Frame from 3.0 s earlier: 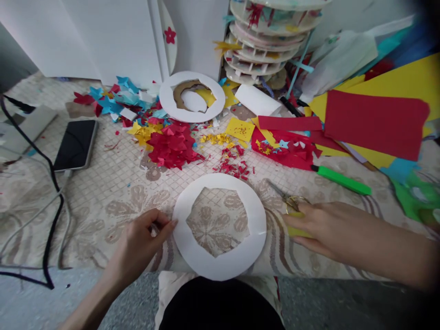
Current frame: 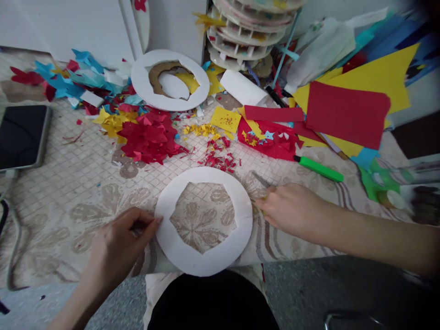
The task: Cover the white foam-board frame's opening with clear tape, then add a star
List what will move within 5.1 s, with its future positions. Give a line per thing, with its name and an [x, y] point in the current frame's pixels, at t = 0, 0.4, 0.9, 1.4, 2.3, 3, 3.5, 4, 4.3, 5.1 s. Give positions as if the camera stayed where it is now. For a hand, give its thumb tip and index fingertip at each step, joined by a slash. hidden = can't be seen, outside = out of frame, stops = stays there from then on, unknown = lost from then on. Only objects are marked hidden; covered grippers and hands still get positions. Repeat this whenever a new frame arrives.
yellowish roll of clear tape: [268, 205] hidden hidden hidden hidden hidden hidden [276, 215] [309, 212] [310, 235]
gold-handled scissors: [267, 185] [267, 185] [267, 185] [267, 185] [267, 185] [267, 185] [267, 185] hidden hidden [276, 191]

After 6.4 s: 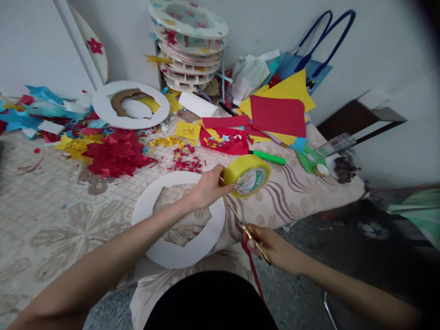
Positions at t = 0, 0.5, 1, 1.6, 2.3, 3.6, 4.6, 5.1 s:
yellowish roll of clear tape: [247, 176] [246, 174] [245, 170] [252, 168] [250, 167] [256, 167] [253, 180] [256, 178]
gold-handled scissors: [250, 236] [242, 223] [242, 217] [241, 217] [242, 218] [253, 216] stops
left hand: [236, 187]/[227, 181] [237, 184]/[226, 179] [237, 179]/[226, 175] [250, 166]/[241, 175] [153, 214]/[130, 185] [257, 202]/[248, 188] [246, 187]/[250, 197] [258, 196]/[253, 188]
right hand: [242, 241]/[251, 246] [230, 221]/[242, 231] [232, 214]/[240, 226] [232, 214]/[240, 227] [233, 215]/[240, 227] [264, 165]/[268, 168] [259, 182]/[258, 176] [260, 184]/[257, 181]

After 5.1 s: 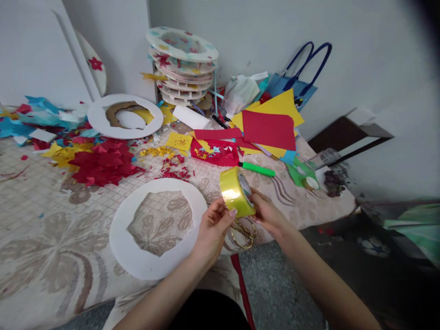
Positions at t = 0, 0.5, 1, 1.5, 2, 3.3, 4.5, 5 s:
white foam-board ring frame: [159, 227] [159, 227] [159, 227] [159, 227] [159, 227] [148, 222] [155, 219] [171, 211]
yellowish roll of clear tape: [237, 192] [236, 193] [235, 194] [246, 185] [249, 188] stops
left hand: [237, 210]/[234, 202] [231, 206]/[231, 199] [231, 209]/[231, 198] [219, 220]/[220, 210] [105, 226]/[99, 217] [107, 218]/[101, 218] [117, 216]/[109, 217] [100, 217]/[129, 209]
right hand: [244, 197]/[242, 194] [241, 197]/[239, 201] [239, 199]/[238, 208] [253, 190]/[255, 187] [256, 195]/[256, 190] [202, 207]/[203, 187] [205, 207]/[207, 203] [215, 199]/[218, 189]

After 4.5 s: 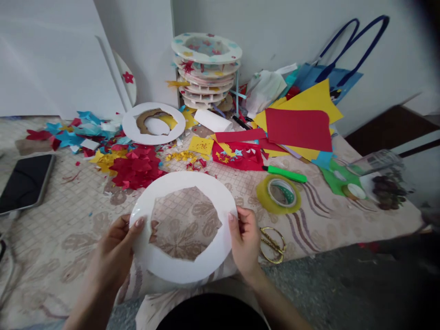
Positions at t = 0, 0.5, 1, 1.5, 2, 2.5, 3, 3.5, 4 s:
white foam-board ring frame: [184, 225] [199, 218] [204, 213] [207, 211] [208, 209] [211, 209] [212, 212] [211, 209] [204, 216]
left hand: [151, 220]/[143, 219] [138, 222]/[160, 213] [156, 232]/[137, 213] [158, 227]/[156, 214] [158, 224]/[155, 205] [172, 220]/[156, 203] [170, 217]/[163, 196] [168, 226]/[155, 203] [166, 233]/[156, 219]
right hand: [231, 216]/[233, 210] [241, 207]/[243, 196] [246, 207]/[251, 195] [248, 209]/[251, 197] [248, 209]/[251, 197] [250, 209]/[255, 197] [251, 210]/[255, 199] [249, 207]/[256, 196] [245, 211]/[247, 201]

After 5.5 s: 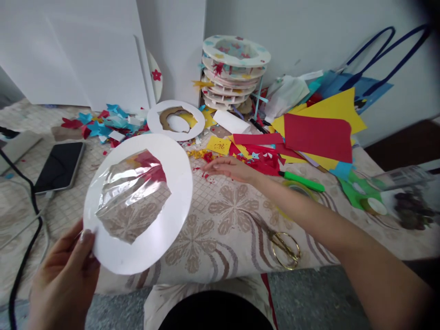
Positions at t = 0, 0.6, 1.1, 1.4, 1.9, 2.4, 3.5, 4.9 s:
white foam-board ring frame: [137, 202] [142, 207] [147, 206] [148, 205] [146, 206] [205, 232] [204, 226] [204, 226]
yellowish roll of clear tape: [298, 194] [298, 194] [298, 194] [298, 194] [298, 194] [298, 194] [310, 201] [302, 220]
small pile of red paper scraps: [206, 162] [212, 161] stops
left hand: [105, 231]/[88, 219] [109, 235]/[93, 224] [116, 234]/[99, 221] [117, 234]/[98, 221] [112, 231]/[96, 220] [175, 238]/[163, 224] [186, 249]/[172, 228] [263, 219]/[259, 230]
right hand: [212, 171]/[206, 173] [221, 168]/[220, 176] [225, 171]/[219, 173] [208, 191]/[201, 188] [238, 170]/[235, 171] [277, 210]/[269, 209] [308, 199]/[317, 198] [289, 210]/[292, 206]

